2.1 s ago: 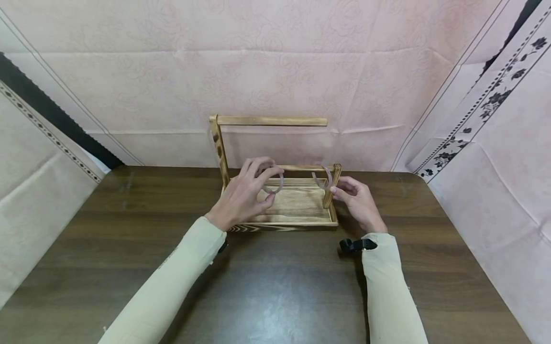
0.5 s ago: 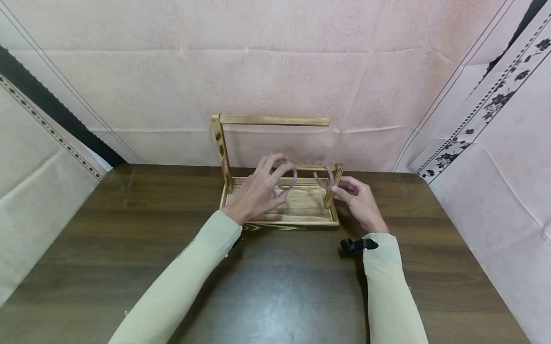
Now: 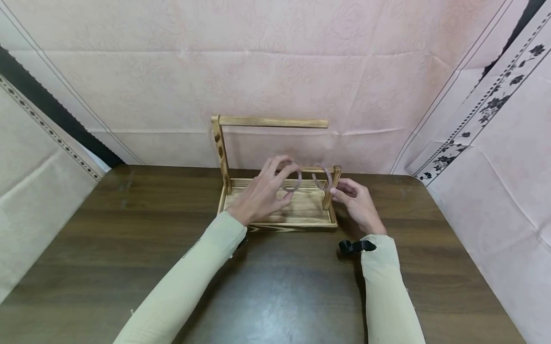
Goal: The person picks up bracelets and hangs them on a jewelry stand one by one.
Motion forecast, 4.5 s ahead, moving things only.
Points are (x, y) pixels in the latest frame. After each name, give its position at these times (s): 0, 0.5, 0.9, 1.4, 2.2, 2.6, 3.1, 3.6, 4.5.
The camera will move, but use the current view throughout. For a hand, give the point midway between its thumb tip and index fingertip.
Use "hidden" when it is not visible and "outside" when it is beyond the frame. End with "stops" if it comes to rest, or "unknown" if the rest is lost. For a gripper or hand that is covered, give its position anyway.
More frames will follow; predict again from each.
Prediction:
pale pink bangle: (291, 179) (294, 179) (296, 179) stops
left hand: (295, 180) (298, 181) (300, 181) (302, 181) (302, 180) (302, 181) (289, 177) (258, 169) (212, 160)

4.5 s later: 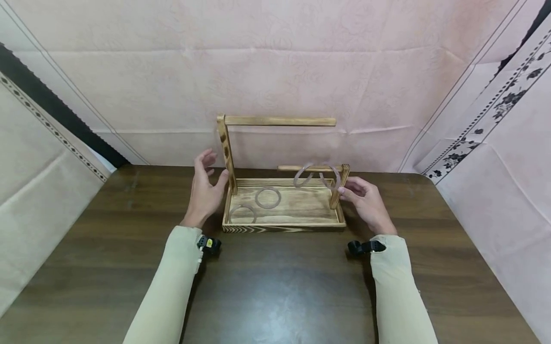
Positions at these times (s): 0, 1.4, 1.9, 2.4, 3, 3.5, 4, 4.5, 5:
left hand: (218, 160) (233, 172) stops
right hand: (336, 184) (338, 185) (340, 190) (335, 205) (312, 215) (297, 216) (280, 218) (263, 216) (255, 216)

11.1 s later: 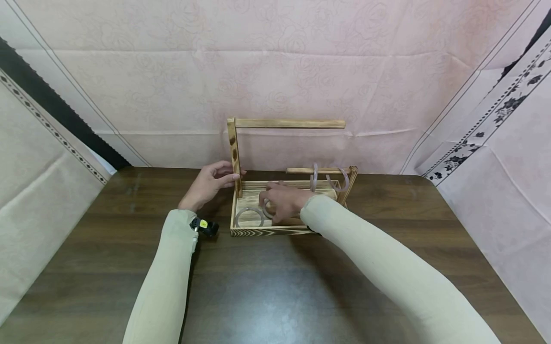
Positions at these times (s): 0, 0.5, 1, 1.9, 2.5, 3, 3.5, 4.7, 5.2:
pale pink bangle: (273, 207) (273, 209) (273, 209) (272, 210) (273, 214) (278, 214) (282, 213) (290, 207) (294, 203)
right hand: (265, 216) (267, 216) (268, 215) (265, 215) (266, 219) (271, 221) (274, 221) (282, 213) (284, 209)

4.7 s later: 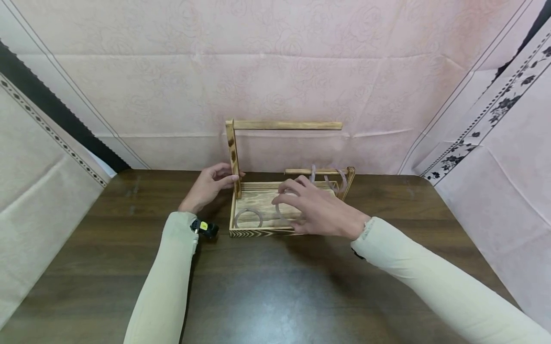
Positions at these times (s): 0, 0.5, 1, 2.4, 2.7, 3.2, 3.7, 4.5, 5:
pale pink bangle: (288, 207) (292, 203) (297, 200) (309, 181) (311, 176) (313, 171) (316, 166) (326, 159) (332, 155)
right hand: (280, 213) (283, 210) (286, 207) (298, 186) (301, 181) (301, 174) (305, 168) (314, 160) (320, 156)

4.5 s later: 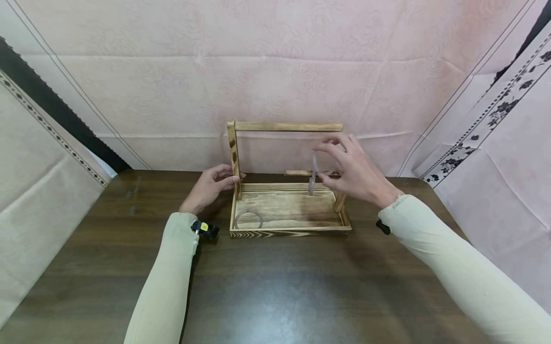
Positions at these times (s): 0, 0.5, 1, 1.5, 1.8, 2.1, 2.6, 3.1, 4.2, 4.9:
pale pink bangle: (327, 161) (332, 157) (339, 154) (340, 152) (341, 149) (343, 147) (343, 142) (340, 140) (330, 139) (324, 139)
right hand: (314, 162) (320, 158) (325, 152) (328, 150) (330, 148) (332, 146) (332, 142) (329, 140) (319, 139) (313, 138)

